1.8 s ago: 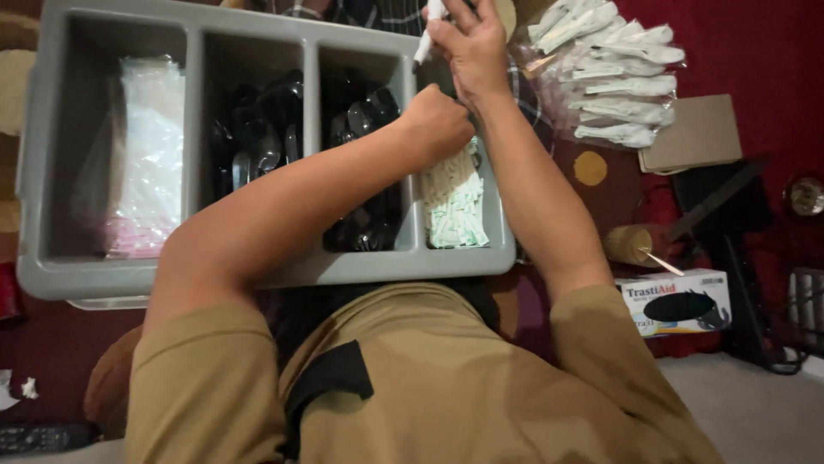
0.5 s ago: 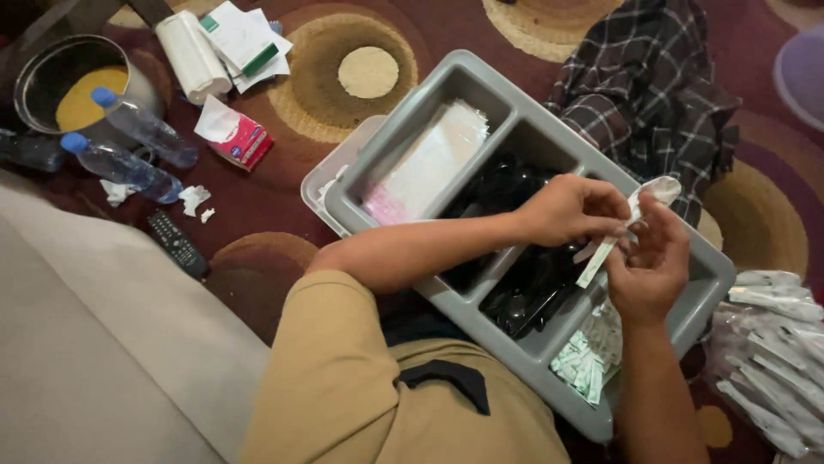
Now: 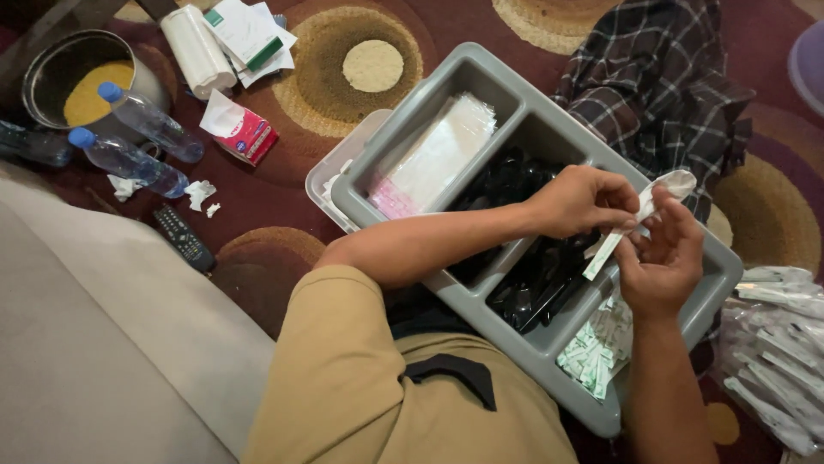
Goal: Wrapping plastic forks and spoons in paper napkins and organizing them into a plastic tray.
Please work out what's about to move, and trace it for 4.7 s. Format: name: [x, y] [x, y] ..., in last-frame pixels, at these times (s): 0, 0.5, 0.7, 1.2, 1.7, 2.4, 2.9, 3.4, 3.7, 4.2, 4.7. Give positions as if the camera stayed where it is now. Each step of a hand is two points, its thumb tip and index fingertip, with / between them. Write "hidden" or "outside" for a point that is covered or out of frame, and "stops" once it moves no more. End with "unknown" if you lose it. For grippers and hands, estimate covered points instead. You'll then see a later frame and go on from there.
napkin-wrapped cutlery: [642, 210] [635, 211] [634, 207] [634, 206] [631, 208] [643, 205] [642, 207] [689, 206] [681, 205] [678, 207] [673, 183]
white and green toothpick packet: [605, 251] [600, 252] [599, 249] [598, 245] [596, 246] [609, 237] [606, 240] [664, 218] [657, 219] [652, 221] [652, 202]
left hand: [635, 223]/[630, 216] [625, 223]/[621, 208] [624, 223]/[622, 206] [624, 225]/[622, 207] [626, 230]/[619, 207] [626, 226]/[628, 220] [624, 218]/[628, 218] [632, 252]/[626, 226] [626, 247]/[624, 234] [624, 246]/[619, 241] [621, 230]/[625, 221]
right hand: [620, 236]/[669, 204] [606, 239]/[672, 205] [600, 248]/[665, 205] [609, 241]/[667, 204] [604, 240]/[664, 203] [615, 234]/[677, 200] [611, 234]/[674, 201] [659, 220]/[728, 198] [648, 224]/[715, 200] [644, 228]/[707, 202] [657, 229]/[714, 199]

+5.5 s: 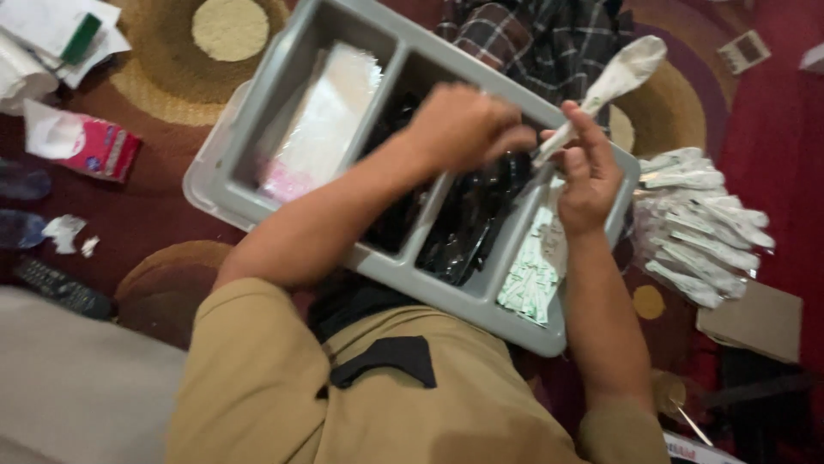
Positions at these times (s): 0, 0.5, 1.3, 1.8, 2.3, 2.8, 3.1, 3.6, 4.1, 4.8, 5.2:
napkin-wrapped cutlery: [596, 98] [587, 99] [575, 103] [572, 103] [568, 103] [566, 104] [559, 103] [567, 99] [613, 96] [544, 118] [507, 129]
white and green toothpick packet: [575, 122] [564, 130] [557, 136] [555, 137] [553, 138] [553, 133] [546, 133] [553, 127] [587, 127] [540, 141] [510, 150]
clear plastic sleeve: hidden hidden hidden hidden [342, 123] [404, 122] [466, 121] [509, 151] [544, 137] [467, 43] [468, 46]
left hand: [534, 137]/[506, 133] [327, 67]/[338, 61] [329, 71]/[341, 67] [331, 57]/[342, 60] [325, 50]/[336, 54] unknown
right hand: [573, 148]/[574, 114] [564, 146]/[565, 114] [554, 151]/[556, 124] [551, 153]/[553, 124] [549, 152]/[551, 125] [548, 154]/[548, 125] [547, 185]/[542, 126] [520, 157]/[545, 118] [551, 147]/[593, 112] [527, 172]/[526, 152] [508, 178]/[500, 162]

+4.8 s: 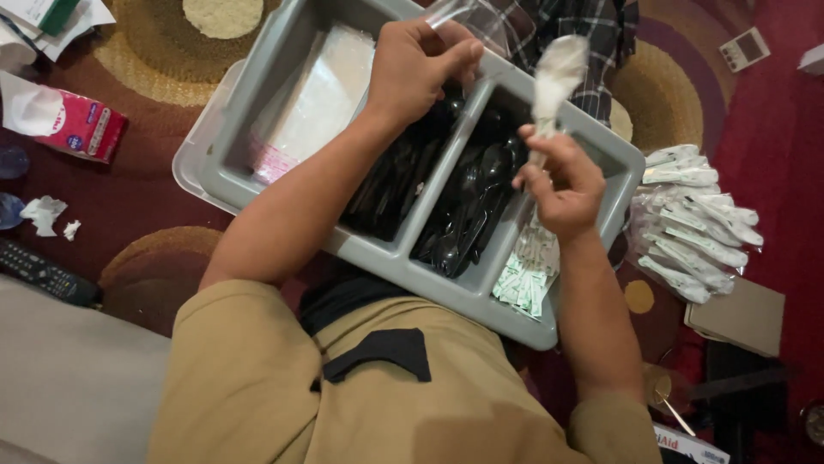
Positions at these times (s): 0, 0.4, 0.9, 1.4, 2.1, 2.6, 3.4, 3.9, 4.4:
napkin-wrapped cutlery: [548, 110] [510, 120] [505, 123] [511, 124] [509, 124] [501, 91] [511, 87] [498, 89] [491, 78]
white and green toothpick packet: [543, 134] [513, 142] [510, 145] [514, 146] [514, 132] [514, 121] [521, 115] [514, 117] [506, 107]
clear plastic sleeve: [474, 28] [475, 32] [489, 41] [497, 67] [498, 67] [489, 62] [507, 69] [497, 72] [492, 74]
left hand: [482, 44]/[478, 61] [485, 43]/[479, 53] [499, 70]/[499, 66] [506, 108]/[504, 107] [511, 136]/[508, 129] [511, 104]/[501, 95] [521, 125]/[503, 124] [521, 116]/[518, 104] [517, 117]/[509, 109]
right hand: [529, 166]/[530, 145] [509, 171]/[502, 154] [507, 172]/[498, 161] [513, 169]/[503, 158] [510, 166]/[503, 158] [521, 157]/[544, 133] stops

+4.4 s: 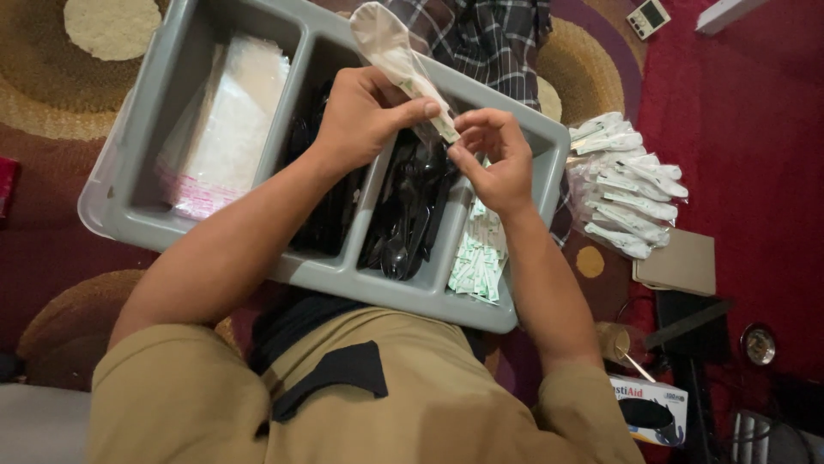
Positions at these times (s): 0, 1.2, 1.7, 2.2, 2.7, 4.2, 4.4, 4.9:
napkin-wrapped cutlery: [407, 72] [421, 55] [458, 147] [450, 169] [451, 179] [459, 136] [464, 133] [466, 100]
white and green toothpick packet: [427, 101] [431, 90] [443, 175] [430, 192] [430, 199] [445, 154] [449, 150] [448, 124]
clear plastic sleeve: [407, 68] [423, 69] [445, 165] [438, 178] [440, 187] [451, 145] [455, 142] [456, 113]
left hand: [439, 109]/[430, 102] [450, 133]/[443, 135] [429, 210]/[419, 210] [413, 219]/[398, 215] [409, 221]/[404, 220] [428, 179]/[415, 198] [426, 177]/[411, 198] [428, 155]/[417, 173]
right hand: [450, 146]/[467, 123] [455, 157]/[461, 121] [533, 108]/[499, 111] [539, 99]/[518, 106] [500, 116]/[495, 126] [527, 110]/[496, 89] [531, 107]/[502, 87] [532, 105]/[526, 84]

